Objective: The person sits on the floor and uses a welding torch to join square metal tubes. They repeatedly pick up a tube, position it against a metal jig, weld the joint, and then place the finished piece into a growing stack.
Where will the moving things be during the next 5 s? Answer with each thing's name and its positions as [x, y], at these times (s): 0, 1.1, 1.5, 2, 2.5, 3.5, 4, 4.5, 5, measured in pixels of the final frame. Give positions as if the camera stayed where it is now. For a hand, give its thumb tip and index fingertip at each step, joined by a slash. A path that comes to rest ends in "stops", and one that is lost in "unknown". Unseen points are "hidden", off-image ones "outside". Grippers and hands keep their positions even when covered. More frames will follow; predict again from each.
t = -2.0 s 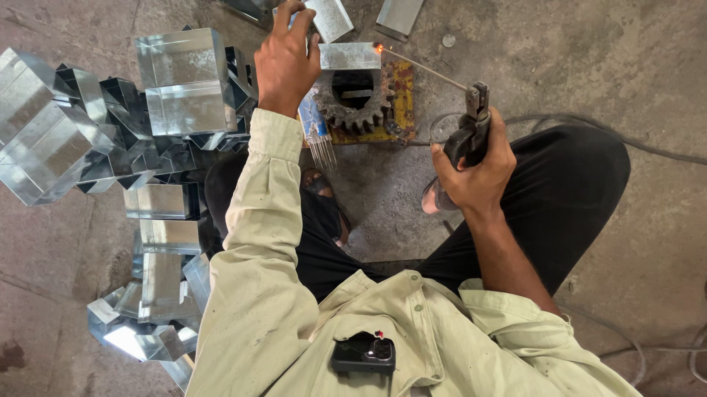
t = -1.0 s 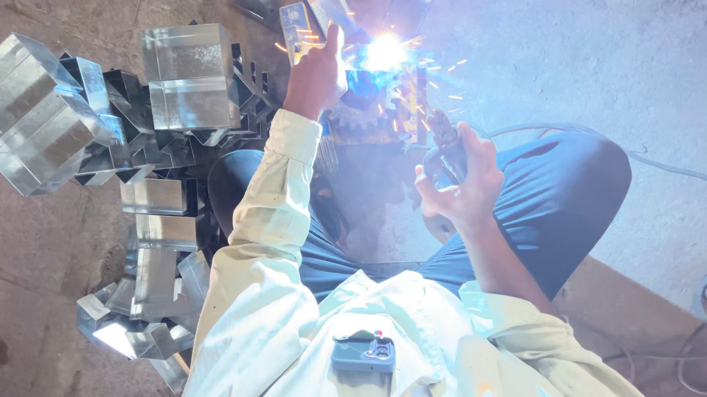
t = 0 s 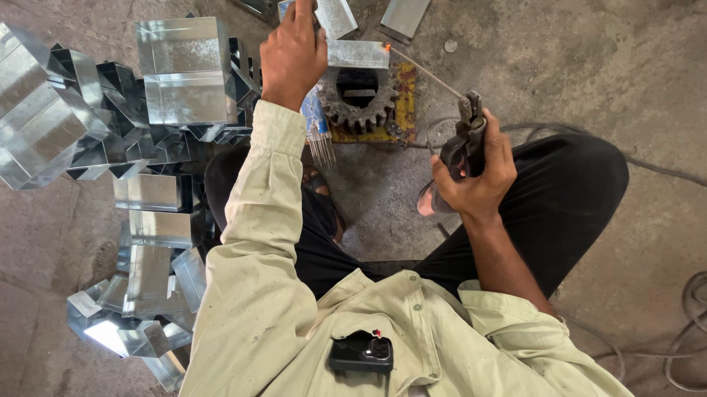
welding electrode holder with rod: [468, 137] [493, 133] [489, 132] [475, 133] [439, 143] [443, 141] [460, 144] [471, 127] [472, 123]
galvanized sheet-metal box: hidden hidden hidden hidden hidden [228, 211] [197, 224] [252, 78] [335, 70]
small dark welding glass: [314, 19] hidden hidden [102, 111] [233, 268] hidden hidden hidden hidden
left hand: [320, 31]/outside [349, 84]/[350, 49] [297, 14]/outside [138, 113]/[73, 109] [261, 262]/[233, 260] [255, 217]/[254, 212] [189, 224]/[179, 228] [271, 43]/[267, 16] [366, 63]/[355, 34]
right hand: [441, 156]/[489, 109] [456, 147]/[512, 105] [453, 148]/[510, 105] [443, 151]/[491, 110] [411, 157]/[455, 121] [421, 157]/[462, 121] [423, 160]/[471, 126] [434, 144]/[497, 103] [433, 140]/[493, 107]

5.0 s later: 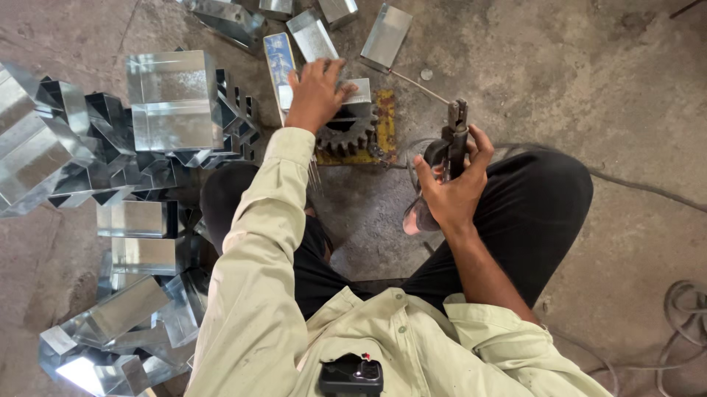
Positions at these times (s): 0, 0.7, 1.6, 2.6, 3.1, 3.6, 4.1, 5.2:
welding electrode holder with rod: [453, 141] [454, 155] [446, 165] [450, 144] [449, 142] [451, 141] stops
galvanized sheet-metal box: [326, 94] [316, 124] [316, 124] [321, 86] [326, 81] stops
small dark welding glass: hidden hidden [370, 337] hidden hidden [242, 36] hidden hidden
left hand: [354, 88]/[344, 62] outside [400, 360]/[410, 340] [303, 96]/[310, 72] [279, 66]/[269, 39] [252, 50]/[246, 37] [260, 50]/[256, 39] [263, 53]/[261, 45]
right hand: [418, 157]/[472, 127] [416, 168]/[472, 140] [413, 176]/[464, 148] [421, 157]/[467, 129] stops

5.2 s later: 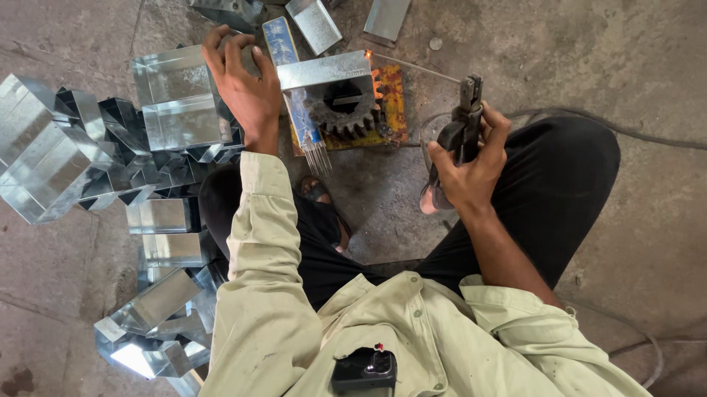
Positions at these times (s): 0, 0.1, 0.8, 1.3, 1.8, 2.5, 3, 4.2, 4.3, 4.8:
welding electrode holder with rod: [464, 119] [465, 119] [466, 119] [480, 118] [472, 120] [477, 122] [482, 119] [440, 128] [442, 128] [451, 120]
galvanized sheet-metal box: [323, 73] [323, 73] [323, 73] [323, 73] [323, 73] [310, 50] [286, 31] [311, 59] stops
left hand: [255, 51]/[251, 43] [255, 52]/[251, 43] [259, 50]/[256, 42] [252, 47]/[242, 29] [303, 62]/[280, 31] [308, 81]/[319, 52] [302, 55]/[285, 49] [308, 64]/[317, 76] stops
right hand: [433, 141]/[480, 105] [433, 141]/[480, 105] [436, 142]/[474, 113] [445, 138]/[496, 109] [437, 142]/[487, 108] [444, 143]/[498, 112] [446, 140]/[498, 112] [411, 150]/[452, 112] [412, 151]/[455, 113] [423, 143]/[466, 106]

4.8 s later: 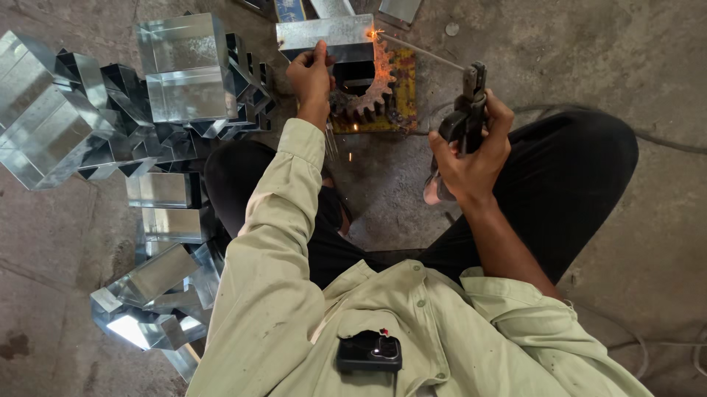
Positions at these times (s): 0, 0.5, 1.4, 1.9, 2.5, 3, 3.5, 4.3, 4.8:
welding electrode holder with rod: [467, 108] [468, 110] [485, 107] [490, 107] [477, 112] stops
galvanized sheet-metal box: [326, 37] [325, 39] [330, 37] [337, 52] [337, 57] [345, 56] stops
left hand: [321, 41]/[327, 57] [324, 42]/[329, 56] [326, 44]/[331, 53] [363, 76]/[359, 66] [338, 45]/[347, 34] [316, 17]/outside [293, 10]/outside [298, 12]/[298, 0] [301, 10]/outside
right hand: [436, 130]/[485, 94] [434, 130]/[484, 96] [447, 127]/[501, 97] [453, 127]/[506, 99] [443, 133]/[496, 100] stops

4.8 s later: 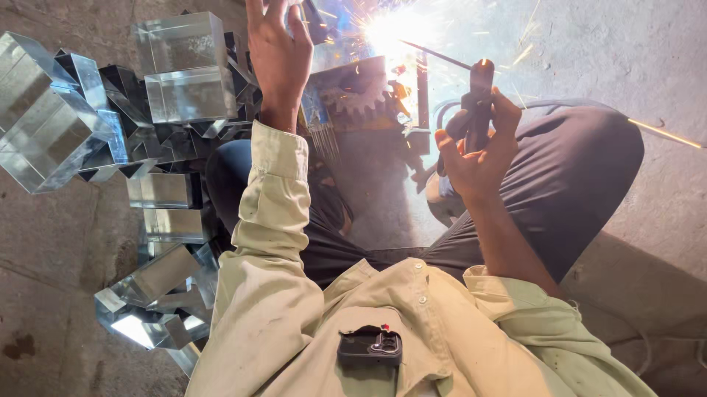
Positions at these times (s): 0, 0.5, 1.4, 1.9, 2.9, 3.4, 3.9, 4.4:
welding electrode holder with rod: [475, 107] [490, 105] [506, 105] [484, 105] [458, 117] stops
galvanized sheet-metal box: [340, 54] [340, 54] [315, 44] [320, 37] [318, 40] stops
left hand: [292, 9]/outside [316, 20]/outside [329, 61]/[335, 49] [320, 36]/[318, 35] [314, 49]/[319, 55] [314, 45]/[318, 54] [318, 44]/[318, 58] [318, 45]/[317, 60]
right hand: [441, 131]/[490, 95] [454, 125]/[510, 95] [467, 123]/[524, 96] [450, 127]/[503, 92] [427, 139]/[472, 99] [428, 141]/[467, 94] stops

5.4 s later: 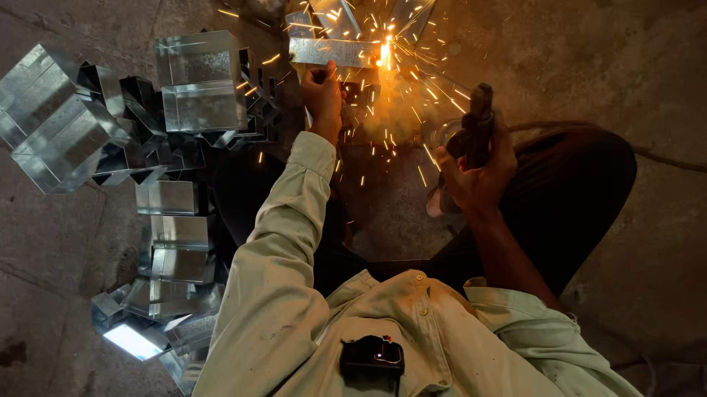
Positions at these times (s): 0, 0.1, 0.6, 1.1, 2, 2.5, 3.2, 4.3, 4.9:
welding electrode holder with rod: [475, 129] [475, 128] [480, 130] [486, 128] [454, 144] [441, 144] [456, 138] [458, 211] [471, 206]
galvanized sheet-metal box: [335, 56] [333, 57] [329, 57] [294, 13] hidden hidden hidden hidden hidden
galvanized sheet-metal box: hidden hidden hidden hidden [242, 230] [242, 230] [242, 230] [207, 253] [254, 119]
left hand: [332, 63]/[330, 72] [332, 63]/[329, 71] [329, 63]/[332, 66] [310, 30]/[284, 11] [219, 217]/[214, 214] [274, 257]/[271, 249] [281, 238]/[283, 232] [159, 274]/[135, 259] [244, 152]/[229, 121]
right hand: [441, 150]/[482, 111] [440, 147]/[484, 111] [442, 140]/[494, 102] [449, 144]/[493, 109] [429, 153]/[453, 131] [420, 156]/[453, 125] [427, 158]/[472, 117] [428, 221]/[469, 191] [444, 210]/[487, 178]

